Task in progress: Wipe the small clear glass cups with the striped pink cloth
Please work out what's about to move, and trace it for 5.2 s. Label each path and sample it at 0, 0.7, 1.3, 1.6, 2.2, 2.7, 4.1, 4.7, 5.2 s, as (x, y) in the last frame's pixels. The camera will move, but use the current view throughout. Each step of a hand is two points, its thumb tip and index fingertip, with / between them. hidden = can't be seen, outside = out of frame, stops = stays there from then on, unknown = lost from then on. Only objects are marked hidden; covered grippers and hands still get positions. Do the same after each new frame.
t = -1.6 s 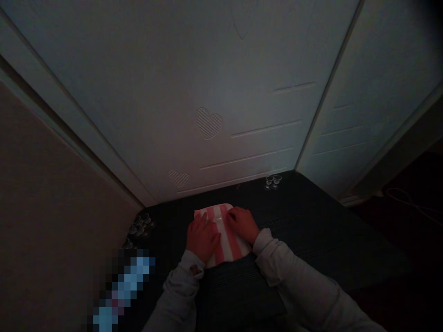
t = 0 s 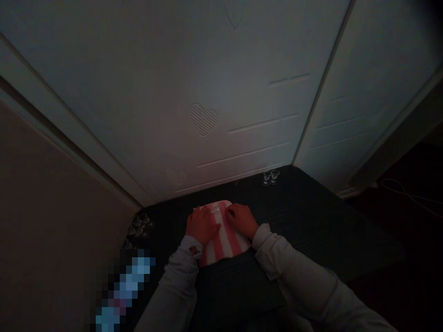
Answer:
small clear glass cup: (214, 209) (213, 207) (216, 216) (218, 220) (221, 226) (221, 229) (218, 208) (217, 208) (220, 228)
left hand: (218, 226)/(212, 211) (218, 221)/(212, 208) (225, 234)/(215, 218) (227, 242)/(217, 218) (233, 251)/(223, 226) (235, 252)/(226, 229) (227, 220)/(217, 203) (226, 219)/(214, 202) (234, 248)/(221, 225)

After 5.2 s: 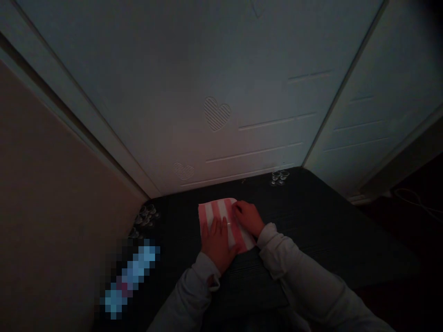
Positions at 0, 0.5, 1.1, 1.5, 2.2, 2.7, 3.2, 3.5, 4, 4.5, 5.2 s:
small clear glass cup: (226, 223) (229, 232) (229, 232) (227, 219) (225, 207) (223, 205) (219, 208) (219, 208) (219, 210) (217, 213) (220, 214)
left hand: (239, 245)/(227, 221) (246, 261)/(230, 233) (247, 260)/(230, 232) (237, 236)/(225, 214) (232, 220)/(222, 200) (225, 214)/(215, 195) (203, 211)/(201, 201) (204, 210)/(201, 198) (207, 212)/(209, 210) (203, 207)/(203, 201) (212, 213)/(212, 208)
right hand: (235, 207)/(232, 209) (235, 207)/(232, 209) (236, 208)/(232, 209) (237, 208)/(231, 208) (236, 208)/(231, 208) (236, 208)/(231, 208) (234, 209)/(230, 202) (230, 212)/(226, 203) (231, 214)/(226, 208) (231, 217)/(225, 210) (224, 218)/(224, 211)

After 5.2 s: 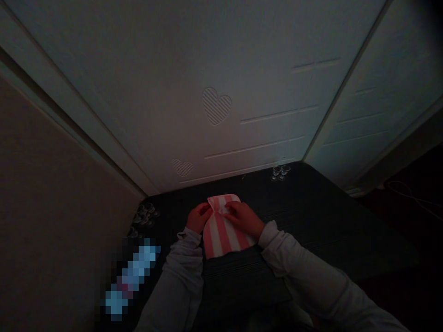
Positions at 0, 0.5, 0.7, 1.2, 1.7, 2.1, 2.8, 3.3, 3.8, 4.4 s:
pink and white striped cloth: (226, 228) (226, 228) (226, 228) (226, 228) (225, 229) (226, 228) (227, 235) stops
left hand: (212, 210)/(213, 205) (213, 211)/(212, 205) (213, 211)/(212, 205) (214, 210)/(213, 206) (214, 211)/(215, 204) (213, 212)/(215, 204) (216, 214)/(218, 212) (218, 215)/(220, 211) (214, 211)/(216, 206) (216, 215)/(218, 209)
right hand: (225, 215)/(225, 208) (229, 214)/(225, 204) (227, 213)/(226, 204) (228, 217)/(226, 205) (230, 214)/(226, 207) (232, 213)/(226, 205) (228, 215)/(223, 206) (225, 217)/(222, 209) (224, 216)/(222, 209) (221, 221)/(220, 216)

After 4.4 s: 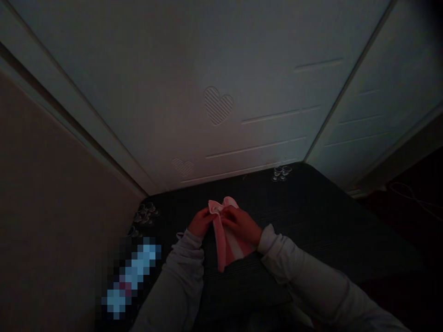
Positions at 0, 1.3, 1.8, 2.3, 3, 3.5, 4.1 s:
pink and white striped cloth: (229, 236) (226, 235) (221, 240) (216, 245) (216, 236) (215, 240) (214, 236)
left hand: (217, 215)/(219, 209) (214, 205)/(217, 204) unknown

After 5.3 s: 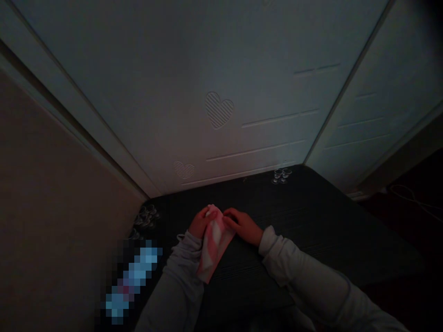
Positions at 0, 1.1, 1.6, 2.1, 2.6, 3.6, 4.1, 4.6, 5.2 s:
pink and white striped cloth: (215, 242) (215, 237) (216, 236) (218, 232) (215, 226) (212, 222) (213, 224) (215, 223) (219, 229)
left hand: (217, 212)/(216, 211) (208, 205)/(208, 207) (210, 208)/(206, 204) (216, 213)/(219, 210) (207, 205)/(213, 203) (201, 203)/(208, 202) (207, 206)/(207, 205) (200, 204)/(207, 203) (209, 206)/(217, 204)

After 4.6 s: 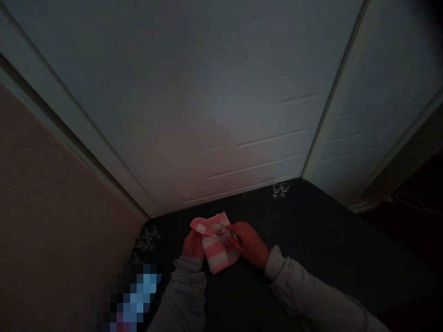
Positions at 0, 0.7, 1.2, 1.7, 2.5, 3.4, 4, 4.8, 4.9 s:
pink and white striped cloth: (217, 243) (222, 250) (220, 247) (221, 252) (224, 262) (223, 257) (222, 254) (223, 260) (223, 260)
small clear glass cup: (224, 233) (224, 237) (222, 236) (222, 237) (221, 241) (219, 243) (219, 235) stops
left hand: (202, 224)/(209, 222) (211, 226)/(219, 222) (207, 231)/(208, 220) unknown
right hand: (228, 240)/(225, 232) (225, 246)/(222, 236) (226, 241)/(224, 234) (226, 243)/(222, 235) (228, 242)/(222, 241) (226, 246)/(221, 241) (230, 238)/(225, 228) stops

